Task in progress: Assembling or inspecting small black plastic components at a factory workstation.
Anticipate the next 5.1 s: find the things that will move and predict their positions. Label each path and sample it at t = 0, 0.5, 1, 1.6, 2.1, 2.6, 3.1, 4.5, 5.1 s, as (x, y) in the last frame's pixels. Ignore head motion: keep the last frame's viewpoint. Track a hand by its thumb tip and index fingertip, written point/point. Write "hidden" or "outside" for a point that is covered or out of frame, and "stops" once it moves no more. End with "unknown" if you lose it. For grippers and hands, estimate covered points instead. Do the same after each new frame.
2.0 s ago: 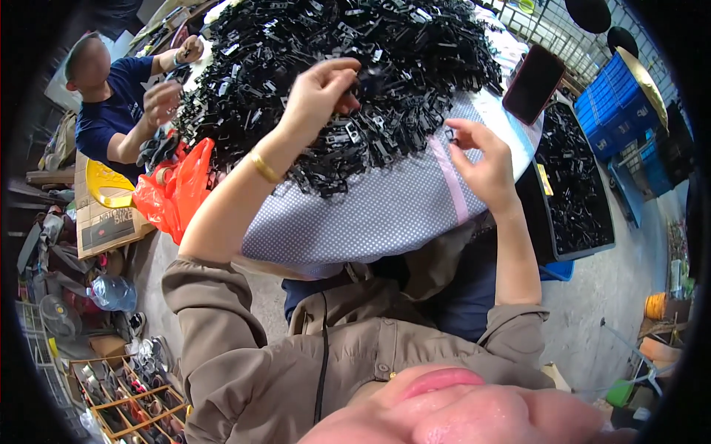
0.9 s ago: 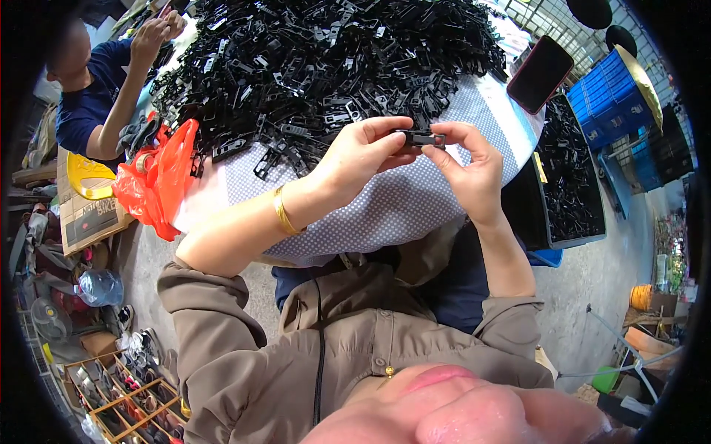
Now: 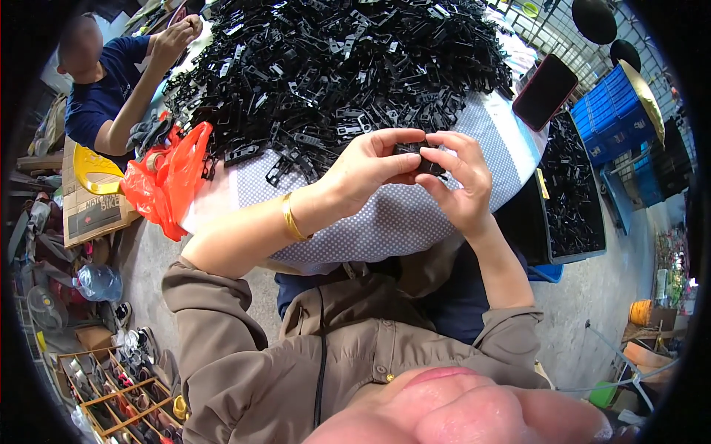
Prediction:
black plastic buckle body: (420, 159) (429, 163) (420, 140) (447, 229) (453, 221) (408, 135) (401, 138) hidden hidden
left hand: (416, 155)/(421, 137) (417, 154)/(427, 138) (410, 131)/(420, 124) (444, 234)/(462, 223) (449, 218)/(466, 212) (392, 122)/(411, 118) (393, 129)/(404, 119) (415, 213)/(435, 201) (307, 49)/(318, 43)
right hand: (423, 173)/(429, 152) (439, 174)/(434, 155) (444, 137)/(429, 132) (462, 79)/(469, 72) (467, 59)/(460, 52) (423, 130)/(423, 126) (412, 136)/(416, 133) (453, 124)/(456, 122) (460, 121)/(464, 117)

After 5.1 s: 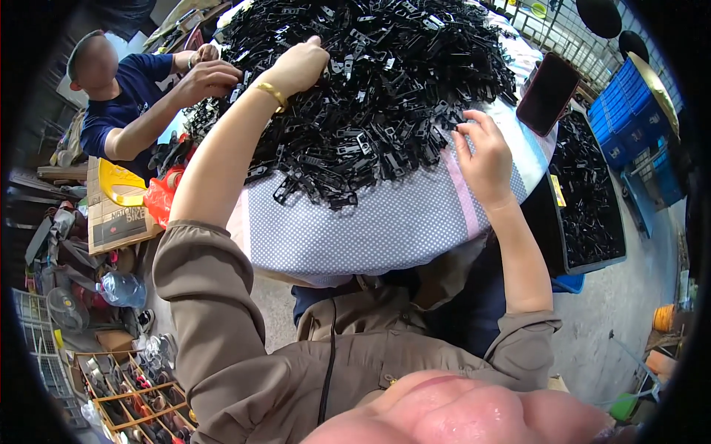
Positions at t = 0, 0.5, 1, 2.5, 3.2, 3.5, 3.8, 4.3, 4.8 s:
black plastic buckle body: hidden (413, 145) (414, 150) (413, 164) (409, 170) (413, 165) hidden hidden hidden
left hand: (312, 71)/(321, 65) (401, 153)/(415, 133) (400, 152)/(409, 138) (401, 163)/(414, 148) (402, 175)/(412, 144) (407, 169)/(416, 145) (422, 281)/(448, 277) (378, 70)/(377, 48) (355, 72)/(352, 56)
right hand: (459, 132)/(463, 128) (446, 135)/(445, 141) (434, 148)/(442, 155) (428, 160)/(429, 153) (425, 184)/(424, 179) (431, 173)/(429, 180) (441, 136)/(443, 124) (443, 145)/(439, 132) (453, 154)/(453, 145)

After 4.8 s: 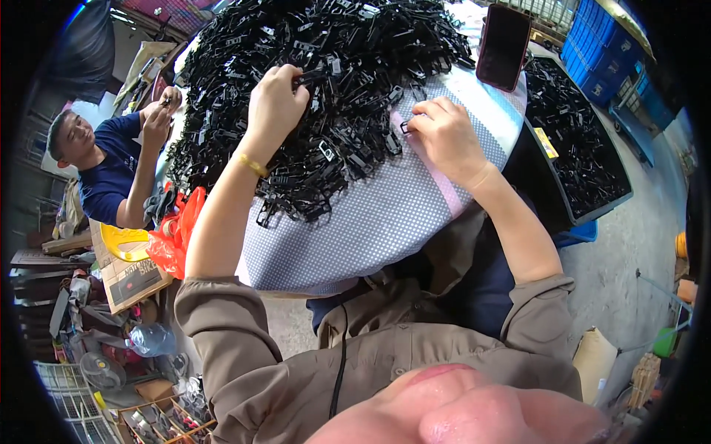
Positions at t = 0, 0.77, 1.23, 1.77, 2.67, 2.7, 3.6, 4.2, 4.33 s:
black plastic buckle body: (309, 78) (373, 167) (371, 166) (371, 159) (383, 161) (380, 160) (379, 161) (368, 166) (371, 167)
small black clip: (405, 128) (384, 153) (388, 164) hidden hidden hidden hidden hidden hidden
black plastic buckle cover: hidden hidden (412, 128) (409, 128) (404, 127) (407, 139) (383, 147) hidden hidden
left hand: (301, 85)/(295, 71) (379, 177)/(383, 156) (377, 176)/(380, 153) (354, 159)/(373, 141) (364, 167)/(379, 150) (360, 164)/(375, 148) (358, 163)/(379, 148) (361, 163)/(365, 131) (363, 168)/(365, 132)
right hand: (418, 135)/(415, 128) (395, 160)/(383, 141) (388, 172)/(381, 155) (381, 174)/(370, 154) (417, 134)/(416, 117) (411, 153)/(408, 135) (382, 167)/(378, 139) (382, 171)/(376, 135) (386, 176)/(379, 157)

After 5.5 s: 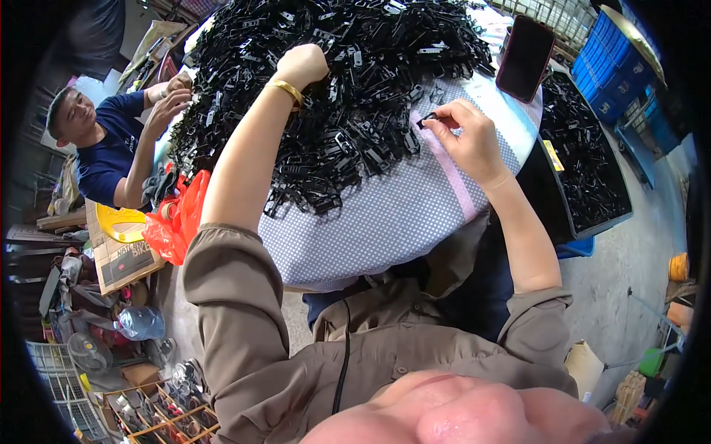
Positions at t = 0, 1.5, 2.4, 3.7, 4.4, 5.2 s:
small black clip: (427, 120) (415, 135) hidden hidden hidden hidden
left hand: (322, 70)/(310, 62) (369, 138)/(386, 130) (376, 142)/(388, 130) (362, 138)/(381, 131) (371, 143)/(387, 133) (389, 157)/(391, 122)
right hand: (433, 124)/(440, 117) (415, 139)/(417, 139) (411, 143)/(417, 151) (406, 78)/(416, 67) (411, 163)/(396, 139) (412, 163)/(403, 141)

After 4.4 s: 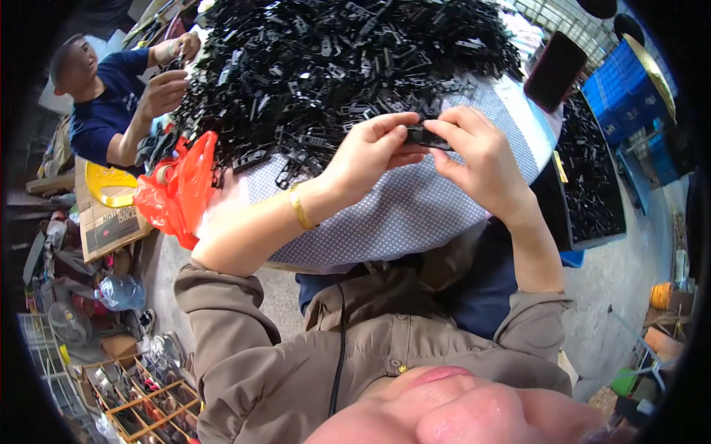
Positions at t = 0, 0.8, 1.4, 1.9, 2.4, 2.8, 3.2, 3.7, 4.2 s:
small black clip: hidden hidden (449, 127) (448, 126) (466, 129) (471, 121) (468, 125) (436, 130) (435, 131)
left hand: (403, 127)/(418, 119) (424, 144)/(427, 109) (442, 259)/(472, 252) (329, 55)/(316, 49) (353, 44)/(352, 36) (416, 175)/(443, 168) (431, 190)/(450, 164) (423, 140)/(428, 131) (424, 148)/(427, 148)
right hand: (443, 153)/(435, 127) (443, 154)/(435, 129) (444, 136)/(444, 115) (448, 132)/(445, 112) (469, 133)/(461, 118) (478, 117)/(485, 120) (477, 115)/(476, 118) (447, 127)/(443, 130) (454, 120)/(443, 119)

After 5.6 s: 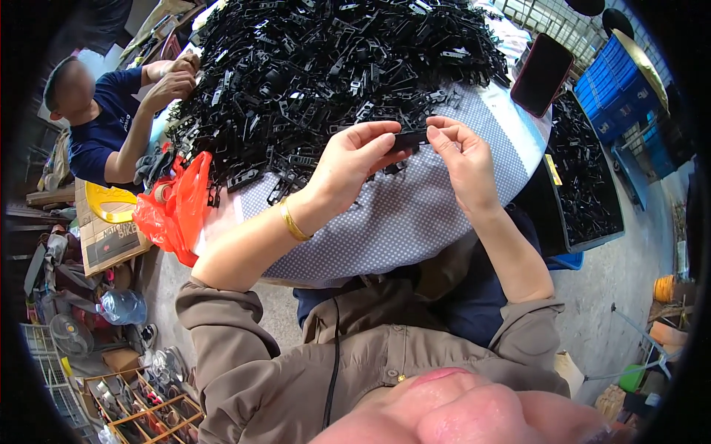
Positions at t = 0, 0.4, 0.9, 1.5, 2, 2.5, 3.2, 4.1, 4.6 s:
black plastic buckle body: (408, 140) (403, 142) (423, 157) (402, 140) (411, 150) (401, 150) (403, 148) hidden hidden
black plastic buckle cover: hidden hidden (458, 78) (439, 139) (429, 152) hidden hidden hidden hidden
small black clip: hidden hidden hidden hidden hidden hidden hidden (443, 112) (440, 141)
left hand: (391, 137)/(398, 129) (400, 148)/(401, 120) (399, 145)/(417, 137) (385, 137)/(397, 125) (392, 152)/(398, 128) (403, 156)/(392, 125) (401, 155)/(404, 121) (334, 75)/(321, 71) (400, 141)/(400, 121)
right hand: (431, 131)/(427, 140) (416, 150)/(434, 139) (454, 80)/(461, 72) (447, 121)/(445, 134) (430, 138)/(434, 151) (420, 146)/(428, 154) (419, 162)/(416, 148) (453, 118)/(447, 109) (452, 127)/(441, 124)

